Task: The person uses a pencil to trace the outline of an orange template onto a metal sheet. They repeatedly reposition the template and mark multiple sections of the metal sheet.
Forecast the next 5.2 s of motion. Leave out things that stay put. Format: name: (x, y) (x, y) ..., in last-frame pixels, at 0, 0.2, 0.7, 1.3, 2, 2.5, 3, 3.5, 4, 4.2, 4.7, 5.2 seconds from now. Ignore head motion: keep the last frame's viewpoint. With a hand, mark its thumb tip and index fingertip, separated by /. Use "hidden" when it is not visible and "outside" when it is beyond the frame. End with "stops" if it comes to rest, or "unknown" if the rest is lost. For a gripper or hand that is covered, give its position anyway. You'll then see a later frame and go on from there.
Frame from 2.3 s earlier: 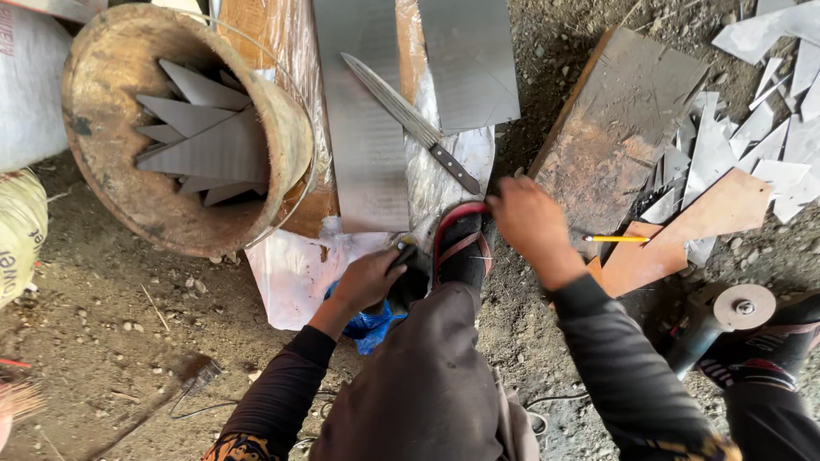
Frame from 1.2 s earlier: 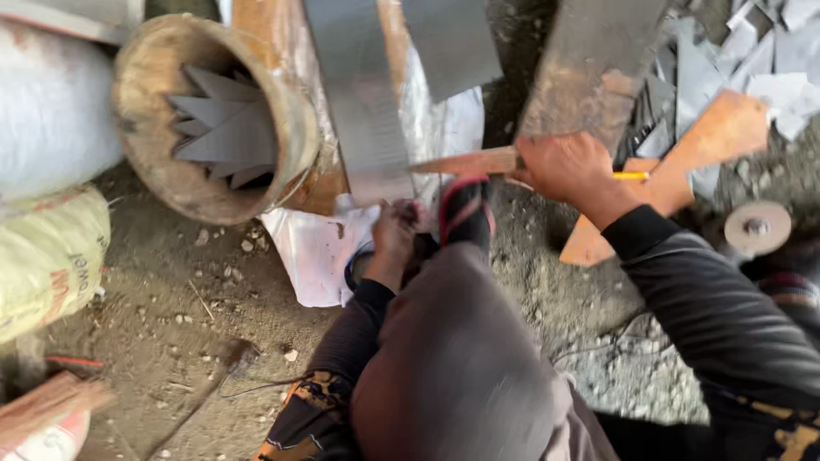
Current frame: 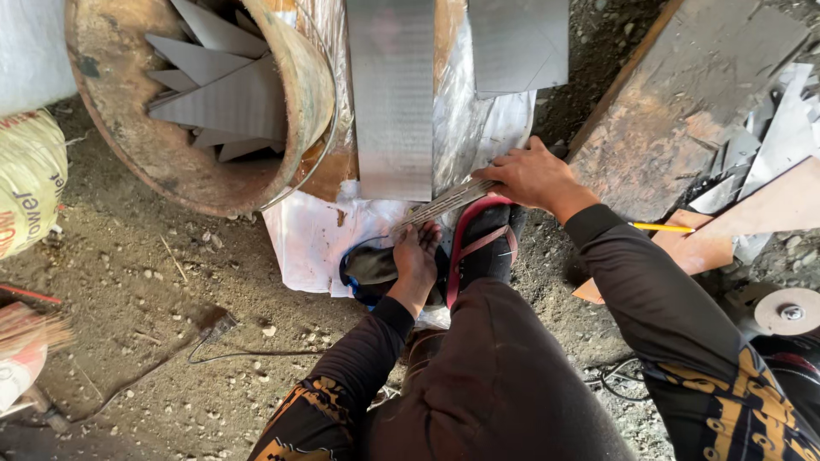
black-handled knife: (469, 191) (468, 192) (469, 188) (482, 187) (474, 172) (500, 160) stops
long rectangular metal sheet: (392, 90) (392, 90) (392, 90) (394, 78) (435, 69) (492, 58) (678, 144) (713, 210) (698, 210) (696, 212) (688, 203) (669, 187)
long rectangular metal sheet: hidden hidden hidden hidden (571, 90) (571, 90) (469, 61) (495, 53) (512, 55) (508, 48) (495, 34) (443, 28)
left hand: (409, 227)/(421, 224) (408, 225)/(423, 222) (406, 224)/(418, 223) (397, 210)/(413, 212) (398, 208)/(405, 194) (478, 229)/(490, 232) (450, 202)/(427, 167) (457, 184)/(418, 137) (467, 184)/(435, 126) (465, 185)/(440, 124) (435, 184)/(430, 120) (399, 185)/(407, 131)
right hand: (492, 201)/(475, 178) (489, 197)/(474, 176) (484, 193)/(470, 168) (489, 195)/(471, 166) (488, 184)/(491, 155) (486, 163)/(490, 160) (653, 240)/(651, 220) (656, 268)/(655, 253) (643, 261)/(636, 249) (644, 259)/(634, 248) (630, 263)/(624, 258) (610, 257)/(616, 268)

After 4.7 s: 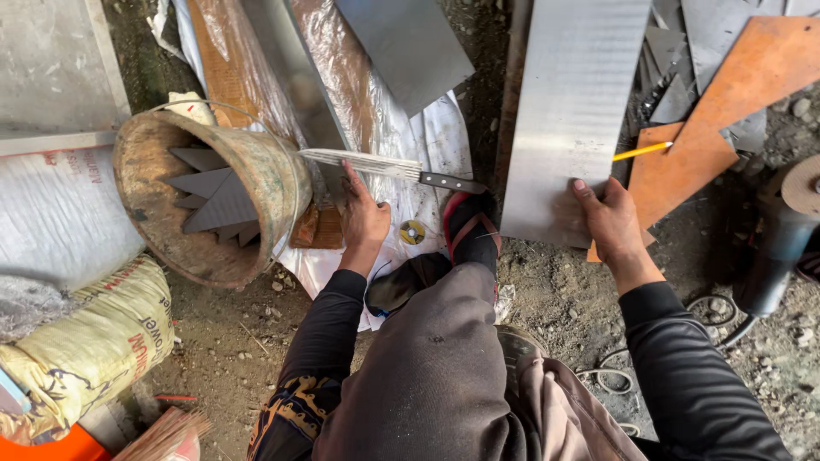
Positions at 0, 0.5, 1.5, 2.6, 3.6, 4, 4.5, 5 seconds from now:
long rectangular metal sheet: (574, 102) (535, 100) (528, 94) (543, 93) (606, 71) stops
long rectangular metal sheet: (301, 83) (251, 105) (257, 111) (311, 96) (300, 74) stops
orange kite-shaped template: (676, 173) (676, 173) (676, 173) (676, 173) (676, 173) (676, 173) (681, 204) (625, 266)
orange kite-shaped template: (597, 252) (597, 252) (597, 252) (597, 252) (643, 268) (665, 314) stops
left hand: (383, 202)/(340, 158) (351, 218)/(326, 176) (342, 226)/(323, 183) (386, 202)/(362, 162) (447, 204)/(446, 183) (438, 204)/(438, 183) (334, 162)/(329, 138) (412, 203)/(415, 176)
right hand: (578, 181)/(580, 178) (558, 186)/(582, 192) (560, 180)/(594, 192) (600, 173)/(623, 188) (654, 224)/(661, 219) (648, 182)/(684, 194) (705, 198)/(712, 197) (642, 265)/(666, 243)

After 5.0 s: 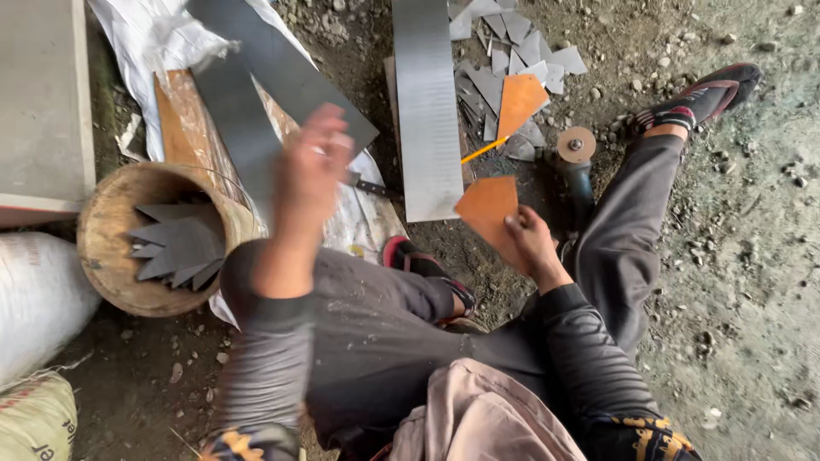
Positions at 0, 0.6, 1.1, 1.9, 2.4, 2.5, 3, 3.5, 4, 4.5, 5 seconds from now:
long rectangular metal sheet: (427, 102) (427, 102) (427, 102) (434, 69) (438, 92) (441, 104) (430, 103) (427, 101) (416, 92) (402, 73) (415, 80)
orange kite-shaped template: (492, 215) (413, 207) (420, 199) (455, 194) (419, 189) (396, 190) (382, 193) (406, 183) (434, 179) stops
yellow pencil: (484, 150) (484, 150) (502, 137) (493, 158) (474, 181) (462, 193) (445, 218) (498, 177) (483, 172) (449, 205) (462, 203)
left hand: (342, 140)/(340, 133) (398, 204)/(393, 210) (405, 202)/(401, 208) (438, 194)/(441, 195) (403, 198)/(408, 192) (384, 197)/(385, 192) (374, 205)/(374, 202) (391, 195)/(393, 194) (415, 186)/(418, 184) (421, 176)/(431, 172) (421, 181)/(425, 172)
right hand: (502, 215)/(510, 202) (512, 170)/(513, 170) (503, 129)/(498, 135) (479, 174)/(479, 175) (491, 186)/(498, 188) (482, 198)/(487, 201) (466, 219)/(469, 222) (489, 187)/(514, 178) (471, 189)/(489, 195) (458, 210)/(471, 212) (464, 210)/(471, 211)

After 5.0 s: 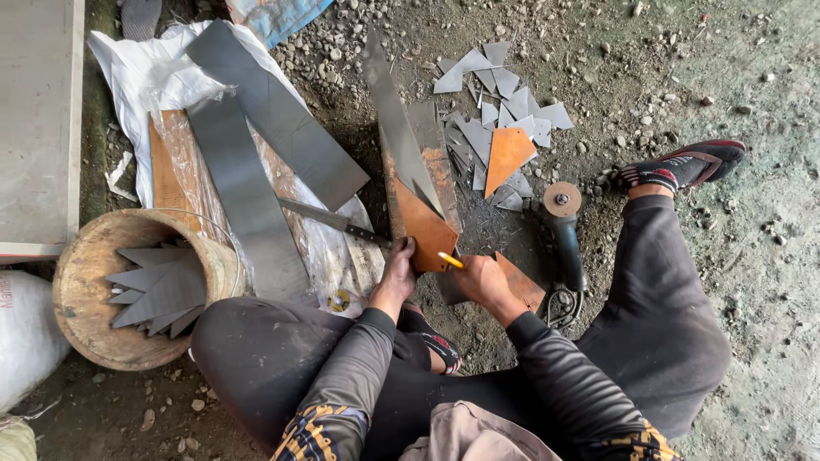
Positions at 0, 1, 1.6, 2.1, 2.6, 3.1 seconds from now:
long rectangular metal sheet: (407, 151) (412, 155) (397, 168) (388, 178) stops
orange kite-shaped template: (425, 230) (414, 251) (426, 245) (424, 240) (418, 238) (415, 236)
yellow pencil: (451, 260) (466, 236) (458, 236) (440, 230) (433, 232) (430, 230)
left hand: (412, 236)/(416, 228) (396, 257)/(394, 255) (408, 266)/(400, 263) (418, 273)/(405, 261) (415, 267)/(410, 260) (411, 263)/(404, 253)
right hand: (453, 266)/(459, 267) (456, 240)/(472, 253) (450, 249)/(455, 245) (441, 253)/(444, 229) (434, 250)/(437, 228) (433, 251)/(431, 223)

